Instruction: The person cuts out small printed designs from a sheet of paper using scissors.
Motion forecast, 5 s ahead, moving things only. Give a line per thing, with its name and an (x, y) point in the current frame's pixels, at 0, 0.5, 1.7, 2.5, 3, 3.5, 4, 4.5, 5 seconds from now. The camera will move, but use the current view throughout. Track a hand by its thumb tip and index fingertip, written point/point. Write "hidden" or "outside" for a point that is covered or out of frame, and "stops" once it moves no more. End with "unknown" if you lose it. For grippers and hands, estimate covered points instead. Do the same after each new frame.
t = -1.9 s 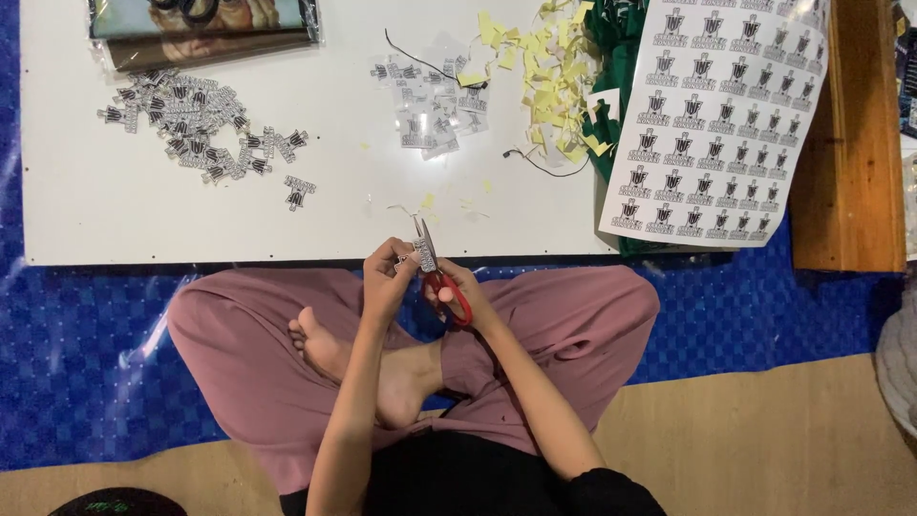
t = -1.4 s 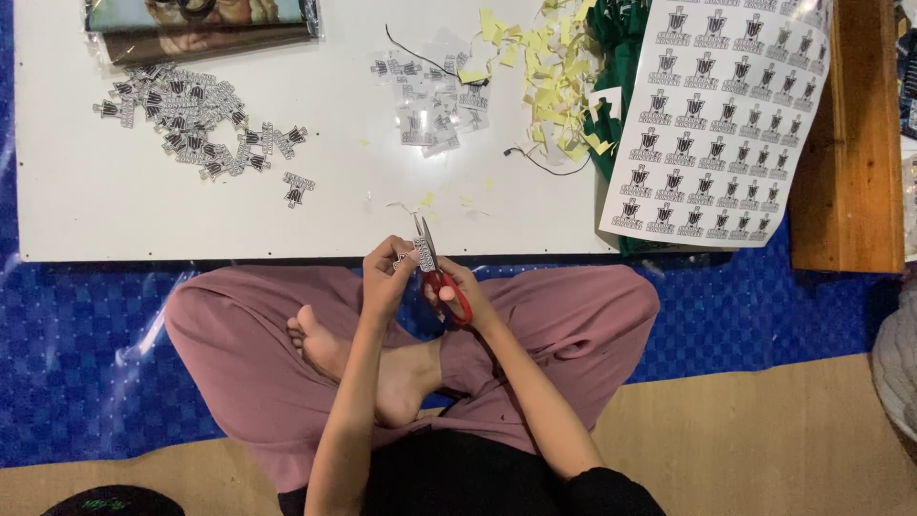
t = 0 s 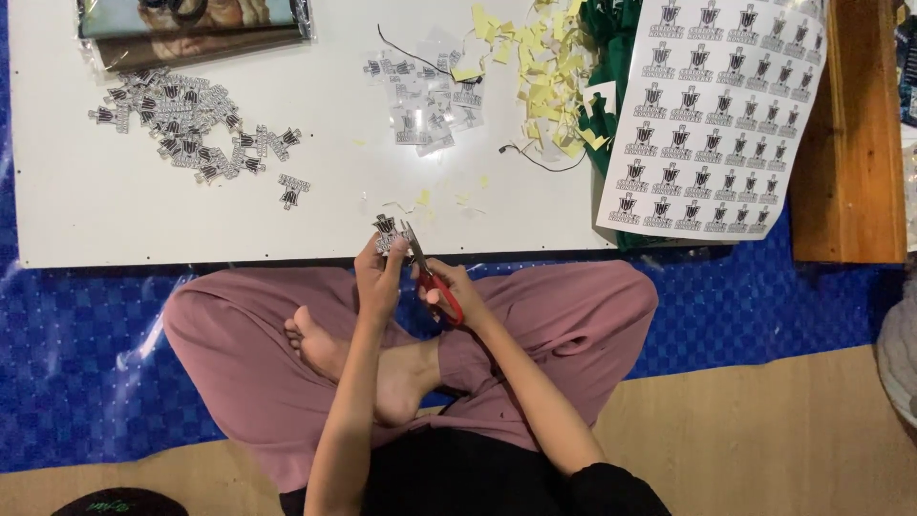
small printed logo cutout: (388, 235) (399, 241) stops
right hand: (427, 307)/(412, 284) (446, 300)/(405, 271) (438, 307)/(403, 257) (439, 306)/(407, 275) (446, 311)/(412, 256) (447, 311)/(407, 276) stops

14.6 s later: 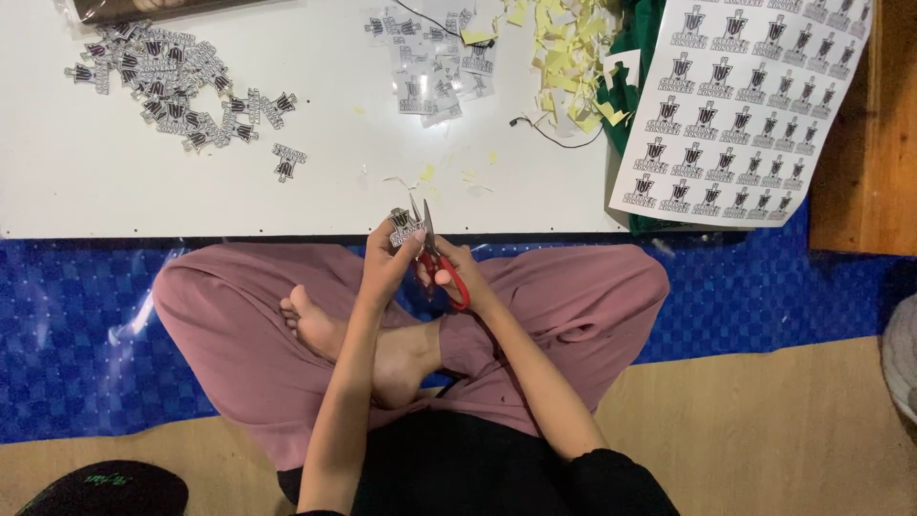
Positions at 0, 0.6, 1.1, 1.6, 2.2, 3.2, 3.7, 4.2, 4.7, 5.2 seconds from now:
left hand: (419, 231)/(414, 236) (422, 231)/(418, 250) (424, 234)/(417, 260) (426, 236)/(416, 262) (419, 229)/(412, 247) (421, 229)/(418, 260) (419, 233)/(420, 261) (410, 230)/(410, 243) (398, 216)/(403, 234) (412, 220)/(412, 234)

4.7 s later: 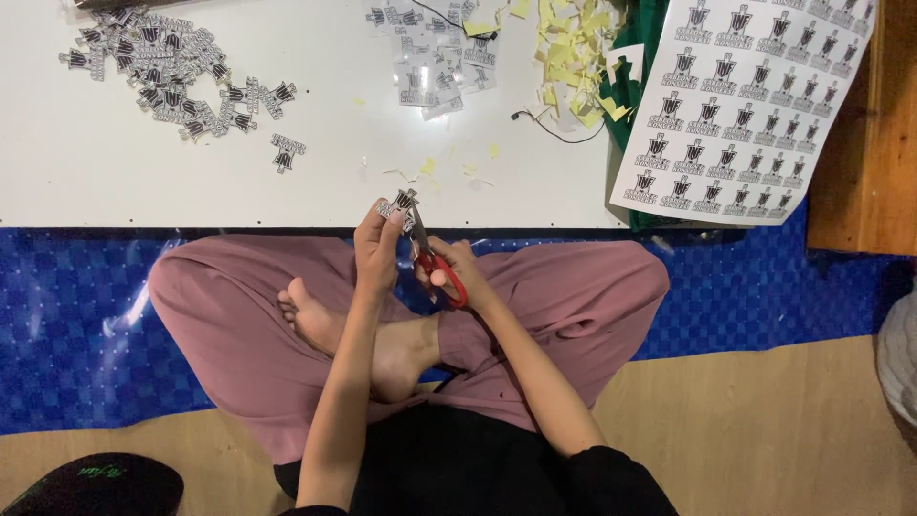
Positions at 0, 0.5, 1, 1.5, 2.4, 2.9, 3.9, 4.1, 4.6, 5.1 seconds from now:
left hand: (398, 211)/(403, 229) (413, 215)/(412, 229) (416, 214)/(416, 235) (415, 214)/(415, 235) (414, 214)/(414, 235) (415, 217)/(416, 236) (400, 213)/(404, 231) (398, 212)/(401, 231) (406, 213)/(401, 232) (416, 213)/(409, 234)

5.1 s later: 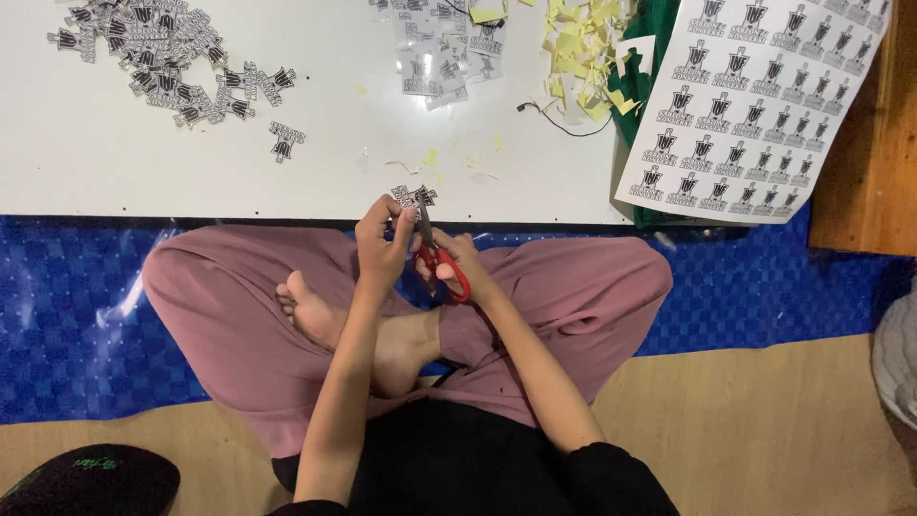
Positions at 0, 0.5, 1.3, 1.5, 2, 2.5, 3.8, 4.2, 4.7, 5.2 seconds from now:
red-handled scissors: (431, 248) (433, 247) (434, 244) (434, 242) (440, 238) (484, 211) (440, 239) (437, 240) (436, 240) (488, 209)
small printed logo cutout: (413, 198) (413, 198) (409, 203) (410, 209) (413, 214) (427, 216) (410, 201) (411, 203) (412, 203) (427, 212)
left hand: (418, 209)/(410, 229) (413, 207)/(406, 228) (425, 213)/(419, 235) (431, 215)/(420, 236) (427, 216)/(423, 240) (441, 219)/(426, 237) (414, 209)/(420, 230) (420, 211)/(419, 232) (420, 213)/(419, 236) (436, 217)/(424, 232)
right hand: (439, 284)/(411, 257) (438, 283)/(410, 254) (441, 278)/(411, 253) (443, 278)/(408, 246) (446, 268)/(420, 229) (447, 223)/(467, 204) (421, 255)/(414, 240) (418, 257)/(418, 248) (427, 258)/(414, 243) (450, 219)/(468, 199)

